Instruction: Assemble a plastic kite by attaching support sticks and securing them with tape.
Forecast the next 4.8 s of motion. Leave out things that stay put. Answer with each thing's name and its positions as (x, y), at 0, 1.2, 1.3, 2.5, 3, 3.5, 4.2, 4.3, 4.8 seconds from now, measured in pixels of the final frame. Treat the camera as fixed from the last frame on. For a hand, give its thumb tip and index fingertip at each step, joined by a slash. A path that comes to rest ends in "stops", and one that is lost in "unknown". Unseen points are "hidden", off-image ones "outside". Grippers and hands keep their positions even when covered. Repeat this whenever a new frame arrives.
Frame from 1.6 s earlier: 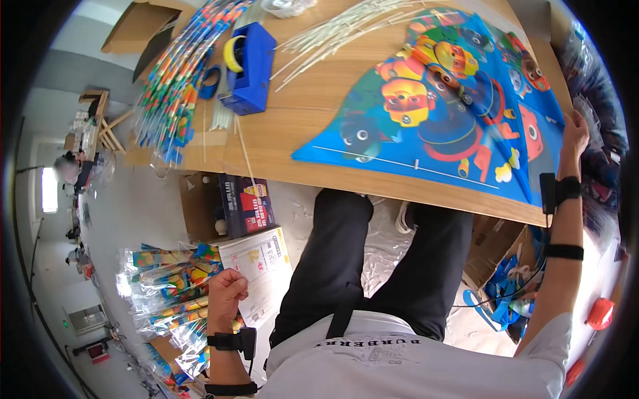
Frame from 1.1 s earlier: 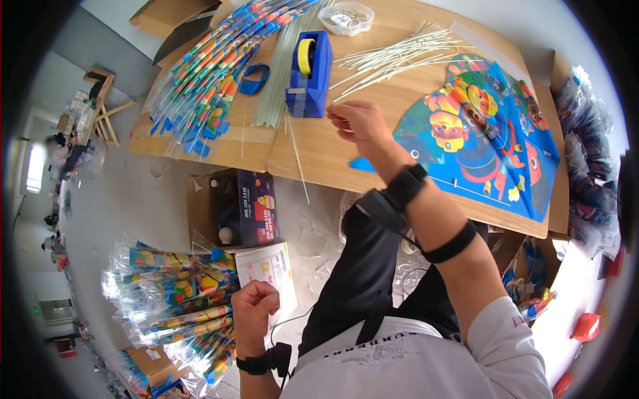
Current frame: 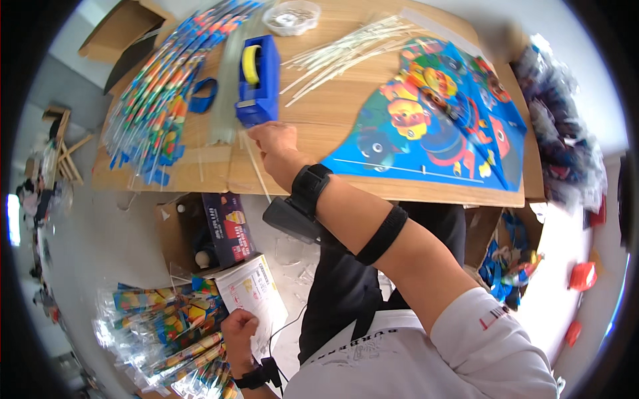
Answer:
long strip of clear tape: (250, 224) (427, 176) (427, 175) (429, 175) (420, 174) stops
left hand: (256, 321)/(255, 320) (321, 165)/(323, 164) (321, 164)/(324, 163) (322, 162)/(321, 153) (331, 162)/(326, 155) (331, 159)/(325, 153) (330, 165)/(325, 158) stops
right hand: (255, 128)/(258, 130) (483, 183)/(485, 185) (483, 183)/(485, 186) (488, 184)/(489, 186) stops

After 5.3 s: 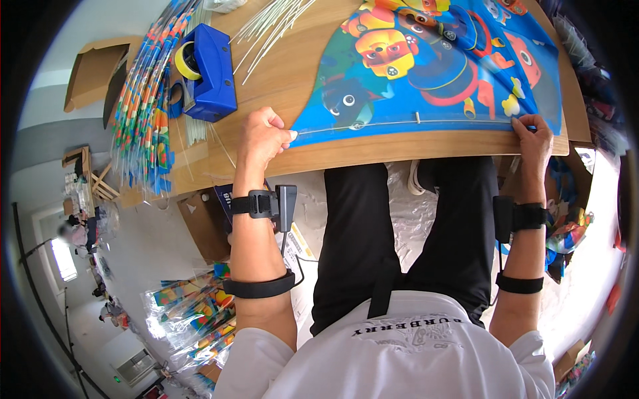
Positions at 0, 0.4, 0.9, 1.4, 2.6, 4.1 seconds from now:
left hand: (292, 133)/(282, 127) (245, 136)/(241, 134) (197, 94)/(196, 96) (198, 113)/(195, 116) (210, 109)/(212, 114) (201, 112)/(195, 117)
right hand: (515, 120)/(521, 122) (509, 130)/(511, 128) (381, 155)/(382, 155) (382, 149)/(385, 150) (383, 144)/(386, 146) (383, 143)/(385, 145)

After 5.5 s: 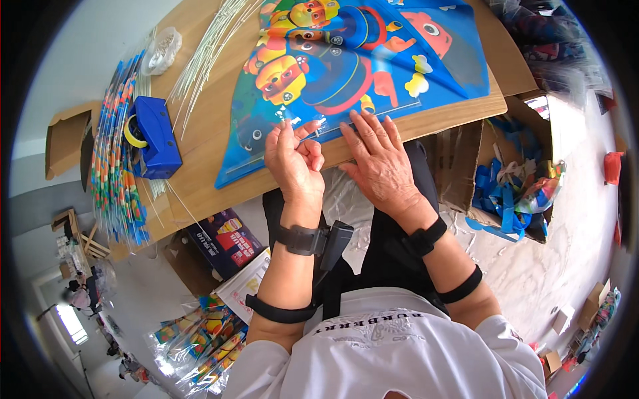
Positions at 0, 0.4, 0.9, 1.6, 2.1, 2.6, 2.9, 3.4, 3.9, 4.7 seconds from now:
thin support stick with white connector: (321, 133) (321, 133) (321, 133) (321, 133) (321, 133) (321, 133) (321, 133) (321, 133) (321, 133) (308, 128)
short piece of clear tape: (290, 118) (298, 118) (300, 119) (291, 128) (298, 130) (304, 132) (304, 130) hidden hidden hidden
left hand: (284, 119)/(291, 123) (291, 119)/(300, 123) (290, 118)/(302, 123) (276, 125)/(297, 135) (281, 129)/(303, 140) (284, 129)/(305, 141) (294, 135)/(307, 140) (320, 154)/(310, 126) (282, 172)/(252, 146) (225, 157)/(226, 158)
right hand: (351, 163)/(349, 127) (354, 167)/(348, 129) (355, 165)/(339, 131) (341, 168)/(330, 127) (345, 166)/(323, 133) (343, 161)/(317, 138) (350, 162)/(317, 139) (345, 160)/(321, 138) (380, 155)/(391, 107) (365, 115)/(363, 110)

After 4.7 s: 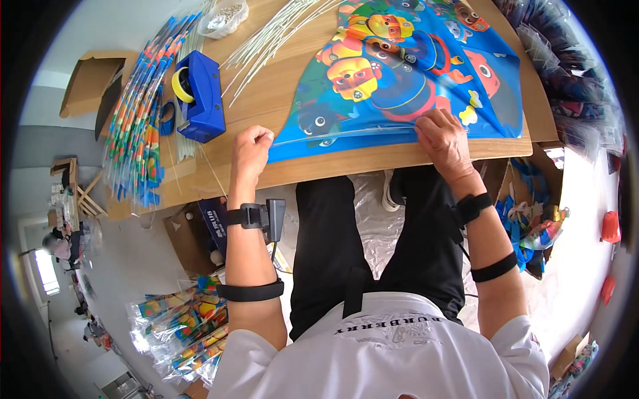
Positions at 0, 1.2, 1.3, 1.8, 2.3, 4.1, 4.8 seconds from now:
blue cartoon-printed kite sheet: (391, 92) (421, 41) (423, 46) (406, 38) stops
thin support stick with white connector: hidden hidden hidden (368, 109) (369, 133) stops
left hand: (272, 136)/(271, 137) (248, 87)/(246, 85) (248, 88)/(247, 84) (283, 130)/(281, 129) (321, 157)/(315, 143) unknown
right hand: (421, 131)/(422, 126) (467, 77)/(476, 79) (470, 75)/(478, 78) (427, 104)/(431, 84) (421, 129)/(425, 125) (388, 134)/(389, 133) (436, 128)/(437, 125)

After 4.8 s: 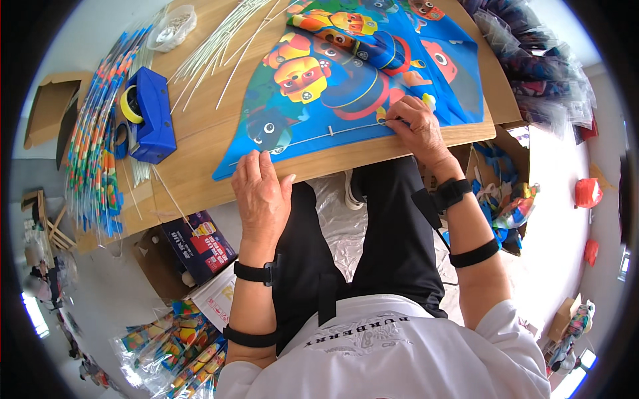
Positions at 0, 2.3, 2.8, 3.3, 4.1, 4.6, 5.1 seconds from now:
long pale stick: (172, 199) (150, 198) (187, 246) (184, 241) (185, 263) (172, 194) (172, 194)
long strip of clear tape: hidden hidden hidden (151, 134) (192, 241) (196, 223) (188, 227)
left hand: (286, 176)/(266, 153) (205, 221)/(205, 229) (225, 280)/(227, 283) (145, 131)/(147, 133) (243, 323)/(243, 325) (242, 331)/(240, 332) (253, 331)/(252, 331)
right hand: (392, 122)/(392, 118) (256, 214)/(261, 211) (222, 268)/(228, 273) (217, 262)/(224, 267) (208, 260)/(214, 265) (181, 174)/(187, 180) (158, 156)/(161, 158)

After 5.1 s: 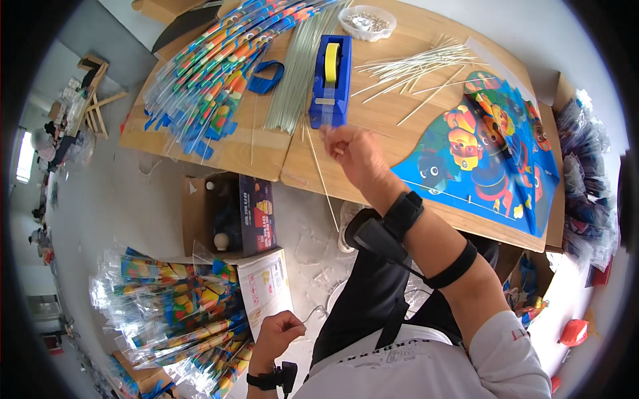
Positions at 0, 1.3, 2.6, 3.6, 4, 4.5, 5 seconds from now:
long strip of clear tape: (319, 204) (461, 233) (457, 201) (454, 198) stops
left hand: (303, 328)/(301, 327) (361, 214)/(357, 215) (360, 167)/(359, 167) (369, 169)/(367, 169) (371, 169)/(368, 168) (368, 170)/(365, 169) (374, 165)/(367, 163)
right hand: (332, 123)/(332, 127) (527, 245)/(530, 248) (514, 220)/(516, 226) stops

